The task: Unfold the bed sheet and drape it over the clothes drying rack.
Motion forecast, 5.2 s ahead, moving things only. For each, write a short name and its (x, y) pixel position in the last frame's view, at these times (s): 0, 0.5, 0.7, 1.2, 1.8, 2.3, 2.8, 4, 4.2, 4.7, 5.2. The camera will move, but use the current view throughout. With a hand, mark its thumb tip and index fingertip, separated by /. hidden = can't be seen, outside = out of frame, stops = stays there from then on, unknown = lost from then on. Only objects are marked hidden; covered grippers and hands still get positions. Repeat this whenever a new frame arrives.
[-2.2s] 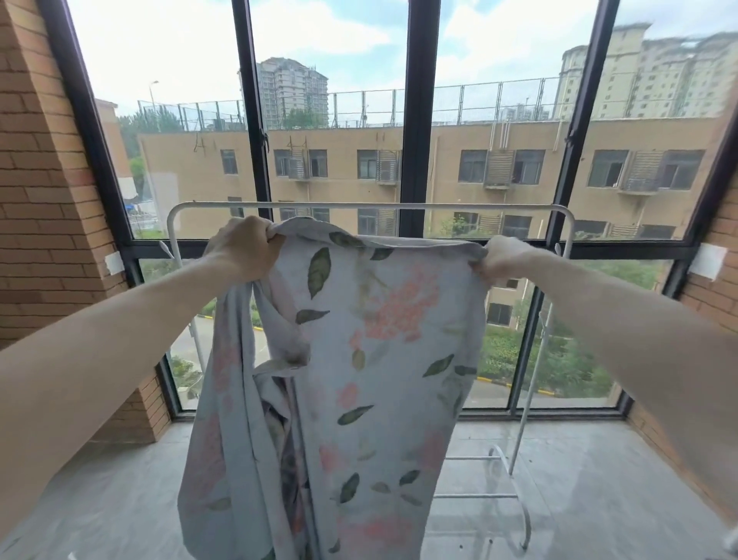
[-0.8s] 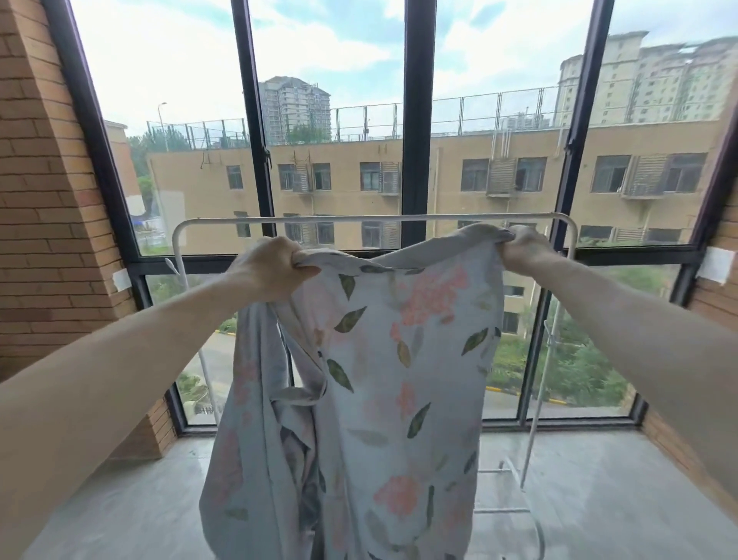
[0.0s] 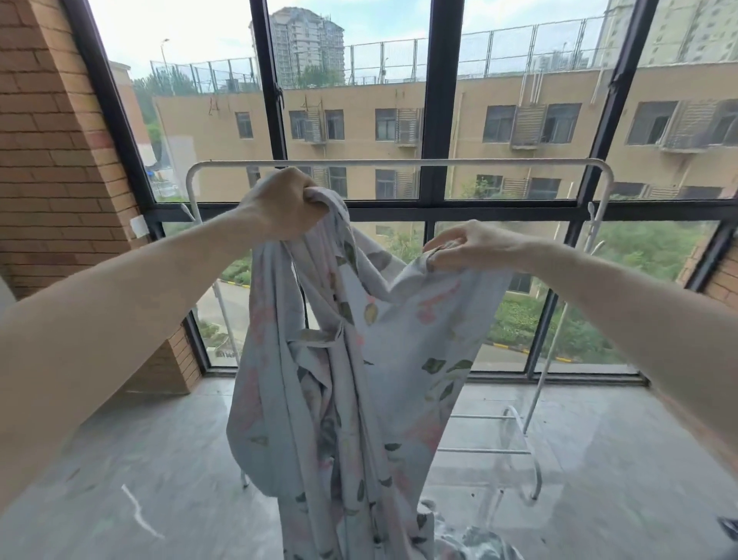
floral bed sheet: (352, 375) (345, 396) (342, 399) (355, 396) (386, 372) (400, 376) (389, 404) (341, 348) (354, 357) (354, 347) (368, 336)
left hand: (320, 198)/(298, 215) (344, 207)/(332, 223) (343, 211)/(324, 227) (321, 264)/(309, 272) (373, 220)/(356, 232) (335, 281)/(309, 266) (271, 285)/(260, 290) (220, 210)/(218, 206) (323, 236)/(317, 186) (300, 131)/(303, 155) (353, 208)/(336, 179)
right hand: (428, 256)/(424, 252) (349, 300)/(359, 293) (355, 298)/(361, 296) (422, 281)/(442, 288) (406, 263)/(418, 251) (434, 219)/(431, 228) (444, 267)/(444, 272) (399, 198)/(389, 216) (357, 162)/(363, 190) (405, 321)/(407, 327) (381, 123)/(384, 137)

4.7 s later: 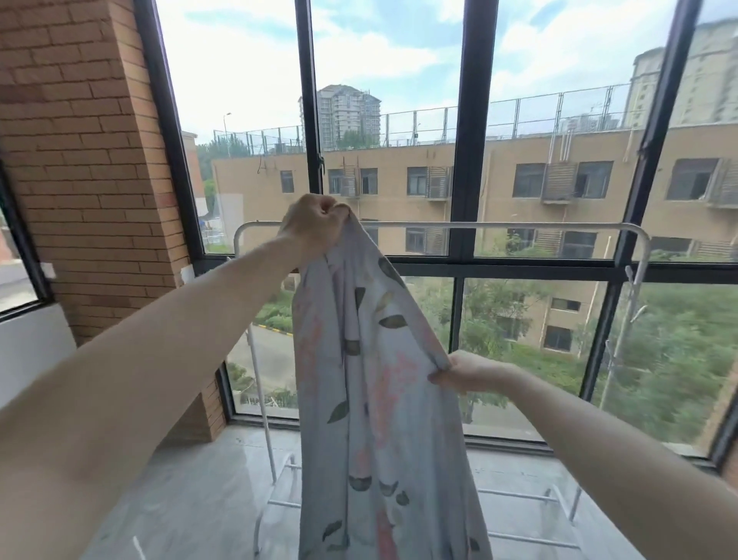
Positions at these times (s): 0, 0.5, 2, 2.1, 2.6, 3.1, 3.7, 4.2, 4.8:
floral bed sheet: (381, 410) (395, 402) (361, 389) (362, 395) (390, 369) (416, 302) (422, 341) (425, 350) (409, 380)
left hand: (340, 207)/(341, 227) (385, 279)/(370, 249) (370, 186)/(353, 217) (364, 184)/(348, 215) (300, 212)/(294, 224) (265, 170)/(272, 175) (437, 220)/(380, 207) (389, 200)/(394, 204) (370, 181)/(368, 196)
right hand: (433, 384)/(435, 390) (413, 202)/(416, 213) (363, 383)/(389, 361) (402, 403)/(401, 402) (529, 273)/(527, 274) (533, 101)/(554, 131) (431, 140)/(454, 168) (446, 204)/(474, 221) (495, 413)/(505, 416)

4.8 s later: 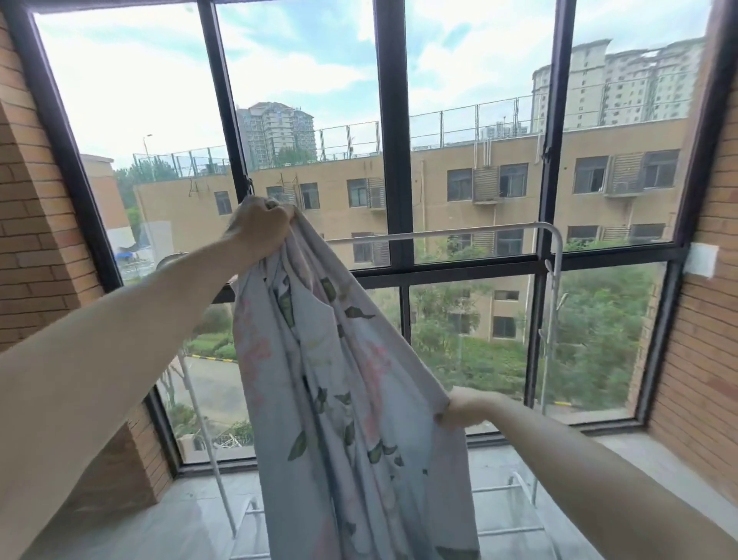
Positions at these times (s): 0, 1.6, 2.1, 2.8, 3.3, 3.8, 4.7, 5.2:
floral bed sheet: (352, 410) (381, 374) (391, 387) (365, 371) (373, 321) (395, 346) (476, 274) (483, 187)
left hand: (286, 207)/(283, 224) (373, 265)/(367, 251) (304, 241)/(297, 242) (272, 259)/(223, 252) (244, 208)/(203, 215) (269, 227)/(236, 238) (379, 160)/(361, 180) (381, 84)/(381, 91)
right hand: (443, 424)/(453, 426) (367, 184)/(373, 190) (425, 271)/(446, 273) (557, 194)/(560, 201) (567, 130)/(571, 128) (586, 139)/(583, 144) (667, 80)/(660, 92) (635, 6)/(627, 15)

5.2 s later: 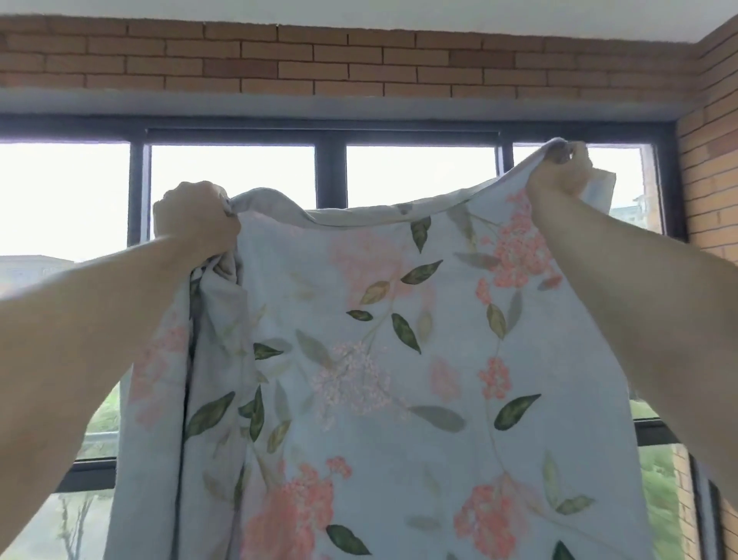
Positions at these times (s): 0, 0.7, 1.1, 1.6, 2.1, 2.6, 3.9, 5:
floral bed sheet: (381, 381) (381, 365) (382, 417) (389, 468) (384, 492) (391, 480) (377, 493) (335, 494)
left hand: (214, 222)/(214, 232) (302, 270)/(297, 280) (312, 335)/(305, 338) (313, 398)/(308, 397) (313, 416)/(305, 415) (318, 416)/(309, 413) (328, 420)/(321, 422) (293, 415)/(277, 419)
right hand: (565, 154)/(558, 162) (460, 267)/(477, 253) (462, 348)/(465, 334) (469, 407)/(477, 404) (453, 419)/(462, 418) (457, 412)/(474, 424) (376, 408)/(392, 420) (310, 408)/(319, 425)

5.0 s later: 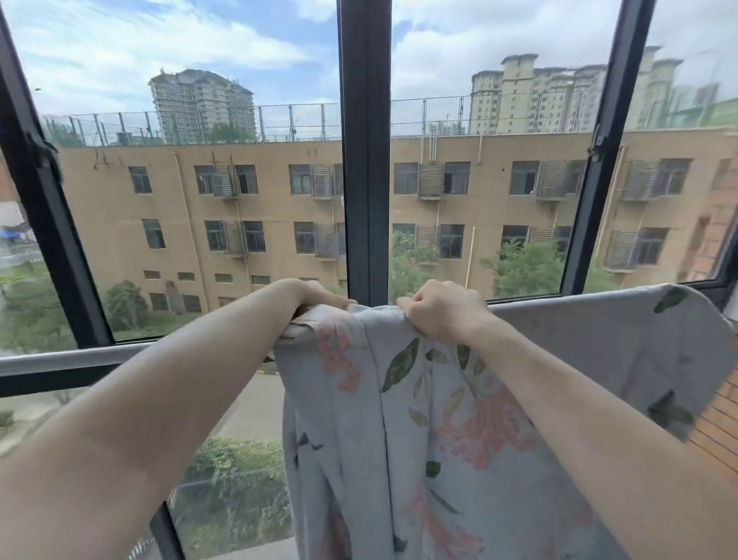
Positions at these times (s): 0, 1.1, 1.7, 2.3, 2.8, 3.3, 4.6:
floral bed sheet: (461, 421) (502, 456) (394, 426) (366, 447) (320, 451) (291, 467) (177, 484)
left hand: (357, 307)/(328, 312) (370, 318)/(341, 333) (186, 174)/(181, 183) (244, 316)/(232, 335) (255, 346)/(201, 357) (186, 338)/(176, 346) (15, 324)/outside
right hand: (404, 300)/(429, 327) (420, 277)/(436, 313) (431, 330)/(434, 343) (425, 329)/(434, 336) (269, 294)/(267, 318) (247, 305)/(274, 340) (262, 322)/(283, 342)

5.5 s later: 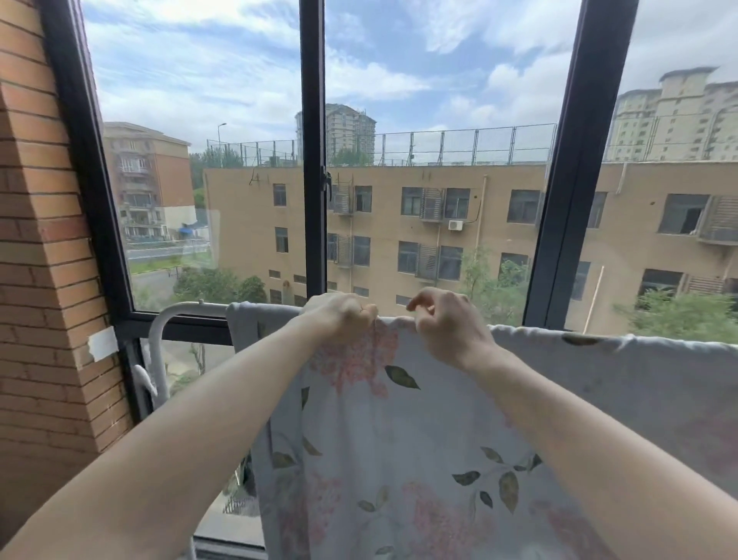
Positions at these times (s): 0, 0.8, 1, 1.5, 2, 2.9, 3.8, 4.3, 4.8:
floral bed sheet: (479, 445) (376, 451) (371, 444) (352, 437) (352, 440) (317, 445) (296, 432) (276, 436) (265, 437)
left hand: (369, 305)/(353, 329) (236, 347)/(218, 350) (229, 333)/(225, 347) (170, 245)/(178, 258) (230, 304)/(218, 301) (220, 314)/(198, 321) (65, 190)/(61, 205) (131, 291)/(147, 286) (136, 319)/(145, 331)
right hand: (419, 305)/(404, 309) (380, 308)/(383, 342) (386, 307)/(391, 342) (382, 306)/(393, 337) (385, 304)/(401, 329) (290, 296)/(297, 329) (303, 301)/(323, 319) (302, 300)/(319, 320) (301, 302)/(317, 326)

